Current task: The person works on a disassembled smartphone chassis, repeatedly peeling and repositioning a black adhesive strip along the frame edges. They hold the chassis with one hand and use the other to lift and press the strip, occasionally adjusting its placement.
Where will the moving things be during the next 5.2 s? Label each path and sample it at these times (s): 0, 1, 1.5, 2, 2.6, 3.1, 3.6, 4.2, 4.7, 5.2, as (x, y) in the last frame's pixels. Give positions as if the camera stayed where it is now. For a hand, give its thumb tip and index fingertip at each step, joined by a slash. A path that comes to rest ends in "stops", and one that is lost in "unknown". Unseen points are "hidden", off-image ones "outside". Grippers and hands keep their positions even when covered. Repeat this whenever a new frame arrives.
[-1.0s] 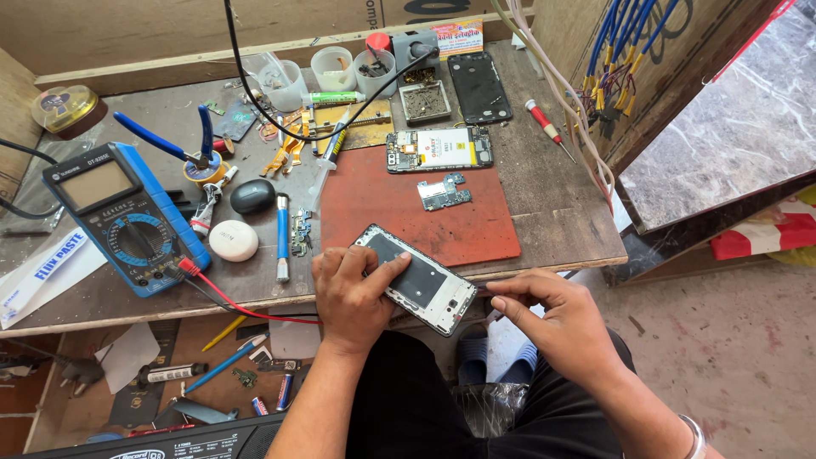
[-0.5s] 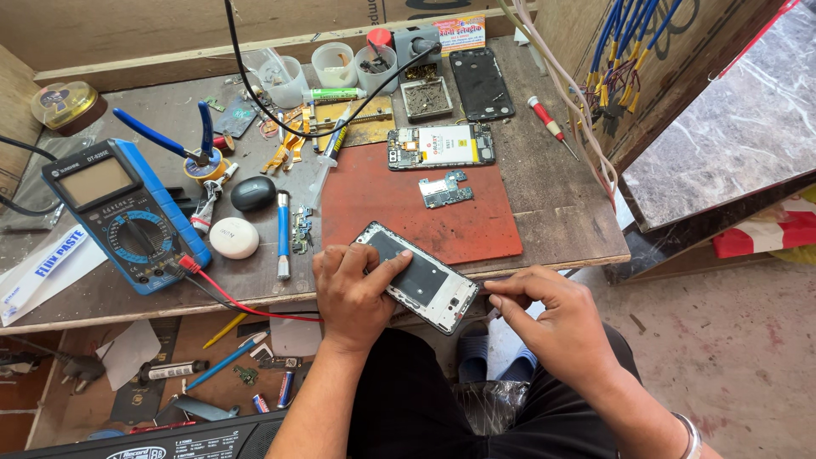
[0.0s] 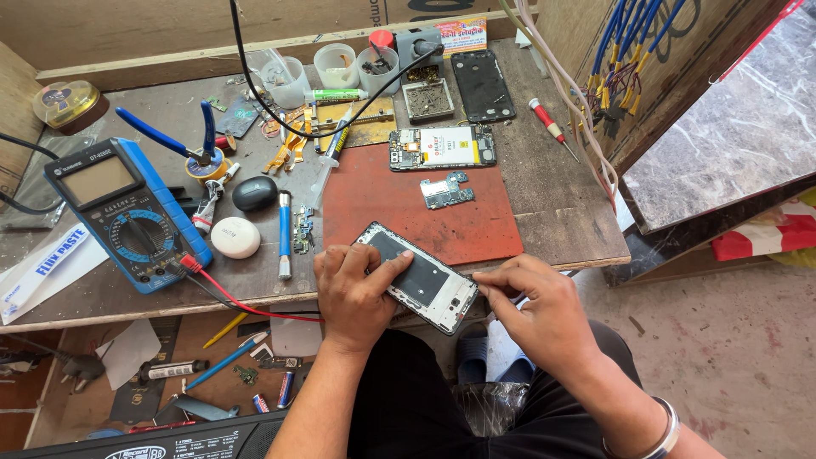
thin black adhesive strip: hidden hidden hidden hidden hidden hidden hidden hidden (387, 223) (399, 194)
right hand: (487, 290)/(481, 277) (432, 247)/(428, 241) (416, 236)/(415, 231) (411, 232)/(407, 226) (409, 231)/(405, 226) (408, 232)/(403, 222) (408, 233)/(406, 223) (400, 231)/(396, 221) (394, 229)/(393, 218) (409, 196)/(408, 193)

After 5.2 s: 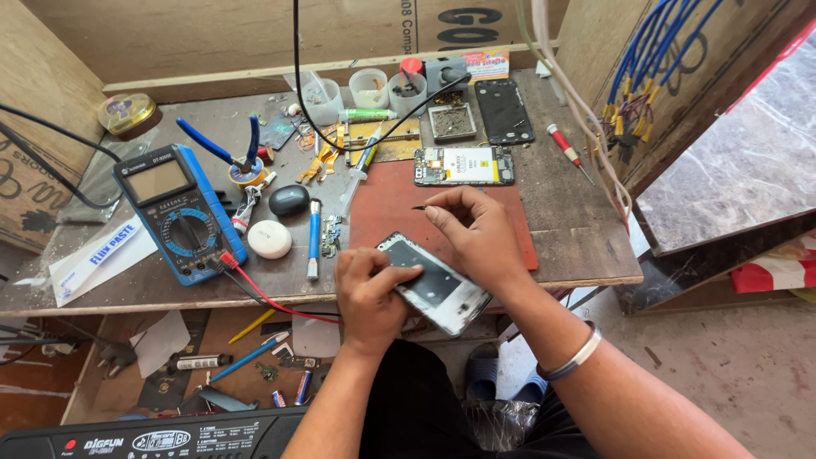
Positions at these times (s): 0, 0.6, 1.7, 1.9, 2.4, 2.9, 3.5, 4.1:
smartphone chassis with black centre panel: (431, 283) (416, 309) (440, 348) (427, 347) (396, 349) (376, 352) (390, 324) (378, 301)
left hand: (404, 275)/(417, 267) (411, 296)/(411, 288) (437, 322)/(429, 336) (434, 318)/(420, 332) (434, 326)/(403, 327) (401, 312)/(386, 322) (459, 338)/(398, 263) (411, 316)/(380, 237)
right hand: (430, 210)/(428, 208) (448, 297)/(434, 264) (462, 254)/(466, 281) (473, 254)/(457, 276) (473, 269)/(471, 296) (469, 299)/(460, 311) (471, 284)/(474, 311) (494, 262)/(483, 241)

